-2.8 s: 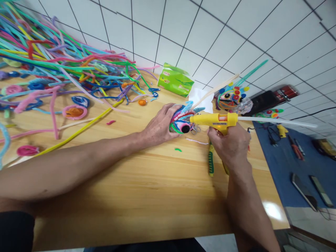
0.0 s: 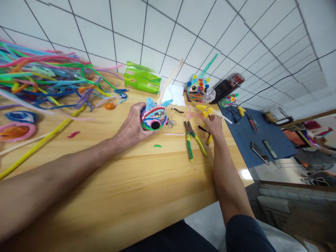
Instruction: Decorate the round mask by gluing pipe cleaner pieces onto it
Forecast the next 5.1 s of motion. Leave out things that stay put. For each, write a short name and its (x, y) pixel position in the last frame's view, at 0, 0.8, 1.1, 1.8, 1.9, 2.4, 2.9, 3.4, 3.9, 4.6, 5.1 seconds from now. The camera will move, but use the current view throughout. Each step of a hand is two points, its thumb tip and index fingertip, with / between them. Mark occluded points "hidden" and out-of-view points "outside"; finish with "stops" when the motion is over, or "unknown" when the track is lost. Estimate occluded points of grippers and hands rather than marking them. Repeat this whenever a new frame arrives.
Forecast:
short pale pink pipe cleaner: (174, 134) (169, 126) (163, 115) (156, 114) (156, 114) (154, 116) (154, 116) (154, 115) (154, 115) (154, 114) (151, 114)
left hand: (159, 132)/(148, 104) (158, 130)/(151, 103) (156, 130)/(151, 103) (159, 134)/(152, 103) (160, 139)/(154, 103) (149, 119)/(155, 105) (151, 119)/(153, 106) (150, 117)/(153, 105) (149, 118)/(151, 105) (147, 117)/(148, 105) (150, 114)/(141, 108)
right hand: (203, 116)/(205, 117) (174, 129)/(172, 130) (169, 116)/(168, 119) (162, 112)/(164, 117) (162, 111)/(165, 116) (164, 114)/(162, 116) (162, 115)/(161, 114) (163, 114)/(164, 116) (163, 114)/(163, 114) (166, 113)/(163, 116) (163, 116)/(156, 116)

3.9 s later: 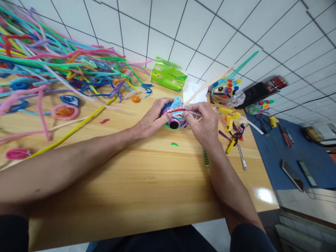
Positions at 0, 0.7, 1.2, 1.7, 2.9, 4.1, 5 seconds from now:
left hand: (172, 115)/(175, 102) (169, 114)/(171, 101) (174, 111)/(165, 104) (173, 112)/(168, 100) (175, 103)/(169, 102) (180, 115)/(170, 102) (176, 113)/(170, 101)
right hand: (186, 113)/(187, 113) (189, 112)/(186, 115) (186, 115)/(179, 113) (188, 114)/(180, 112) (185, 117)/(174, 111) (182, 116)/(184, 119) (185, 115)/(184, 118)

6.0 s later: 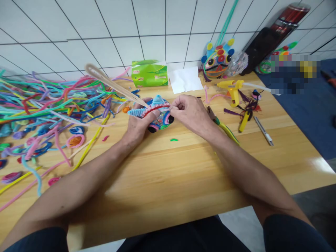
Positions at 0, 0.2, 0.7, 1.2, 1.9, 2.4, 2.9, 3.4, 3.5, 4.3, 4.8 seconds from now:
round decorated mask: (159, 117) (157, 115) (153, 113) (154, 112) (153, 113) (147, 108) (152, 113) (150, 110) (147, 109) (151, 105) (200, 119)
short pale pink pipe cleaner: (164, 110) (163, 111) (161, 112) (161, 107) (156, 104) (150, 96) (155, 102) (152, 96) (148, 95) (144, 86) hidden
green and yellow pliers: (220, 125) (220, 125) (220, 125) (220, 125) (212, 126) (241, 145) (207, 146) (229, 140) (240, 137) (246, 121) (250, 152)
left hand: (159, 112)/(150, 99) (162, 113)/(152, 101) (162, 114)/(147, 101) (157, 110)/(144, 99) (153, 106)/(143, 99) (145, 97)/(138, 93) (152, 104)/(144, 101) (146, 98)/(143, 97) (143, 94)/(145, 94) (141, 83)/(146, 84) (196, 93)/(204, 97)
right hand: (173, 109)/(172, 111) (174, 109)/(172, 109) (172, 108)/(173, 107) (180, 101)/(184, 98) (213, 134)/(217, 125) (240, 133)/(233, 131) (211, 148)/(211, 140) unknown

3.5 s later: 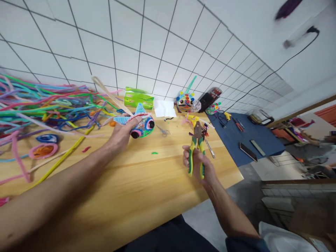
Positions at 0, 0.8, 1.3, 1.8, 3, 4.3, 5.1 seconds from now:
round decorated mask: (141, 126) (148, 125) (176, 137) hidden (159, 130) stops
short pale pink pipe cleaner: (144, 117) (146, 112) hidden hidden (166, 127) (167, 129) (162, 122)
green and yellow pliers: (197, 148) (199, 140) (200, 158) (220, 160) (180, 131) stops
left hand: (142, 116)/(140, 115) (146, 111)/(146, 111) (175, 121)/(179, 124) unknown
right hand: (196, 153)/(184, 151) (197, 153)/(187, 146) (206, 169)/(189, 164) (214, 171)/(205, 163) (177, 135)/(185, 115) (178, 134)/(183, 120) (178, 138)/(176, 127)

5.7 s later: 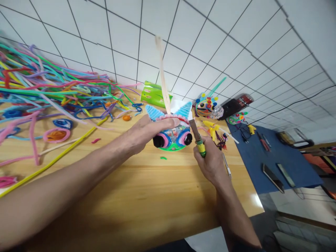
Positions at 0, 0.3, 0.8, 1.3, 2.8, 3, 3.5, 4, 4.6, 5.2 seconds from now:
round decorated mask: (172, 134) (173, 132) (174, 133) (174, 136) (177, 143) (177, 142) (177, 141) (178, 139) (175, 136) (162, 149)
short pale pink pipe cleaner: (178, 121) (181, 121) (182, 123) (184, 127) (186, 135) (185, 133) (185, 133) (185, 131) (183, 127) (170, 146)
green and yellow pliers: (198, 140) (199, 141) (200, 143) (199, 144) (202, 146) (201, 146) (198, 145) (197, 145) (194, 170) (193, 186)
left hand: (182, 120)/(182, 121) (181, 118)/(180, 119) (182, 121)/(179, 118) (185, 126)/(183, 121) (190, 135)/(184, 121) (191, 133)/(184, 122) (191, 132)/(183, 122) (191, 129)/(181, 123) (183, 125)/(182, 123) (166, 146)/(161, 133)
right hand: (197, 147)/(195, 141) (198, 148)/(195, 139) (197, 148)/(195, 139) (195, 149)/(197, 133) (197, 149)/(199, 140) (195, 150)/(196, 141) (194, 149)/(193, 139) (192, 146)/(192, 133) (195, 170)/(192, 172) (179, 148)/(177, 147)

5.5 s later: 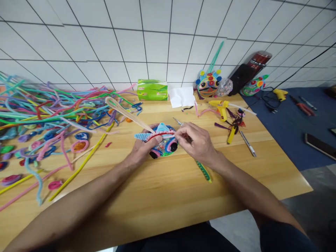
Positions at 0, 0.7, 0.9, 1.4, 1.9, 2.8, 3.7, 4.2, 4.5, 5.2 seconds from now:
left hand: (160, 137)/(160, 127) (161, 137)/(159, 126) (164, 138)/(158, 126) (166, 144)/(158, 127) (166, 142)/(158, 126) (165, 141)/(159, 125) (161, 136)/(154, 122) (161, 137)/(154, 122) (162, 137)/(155, 122) (163, 138)/(157, 123)
right hand: (179, 135)/(177, 139) (176, 136)/(175, 139) (178, 136)/(177, 140) (178, 139)/(178, 143) (177, 140)/(179, 143) (176, 134)/(183, 145) (186, 127)/(186, 121) (170, 148)/(163, 138) (169, 148)/(162, 137) (172, 144)/(165, 137)

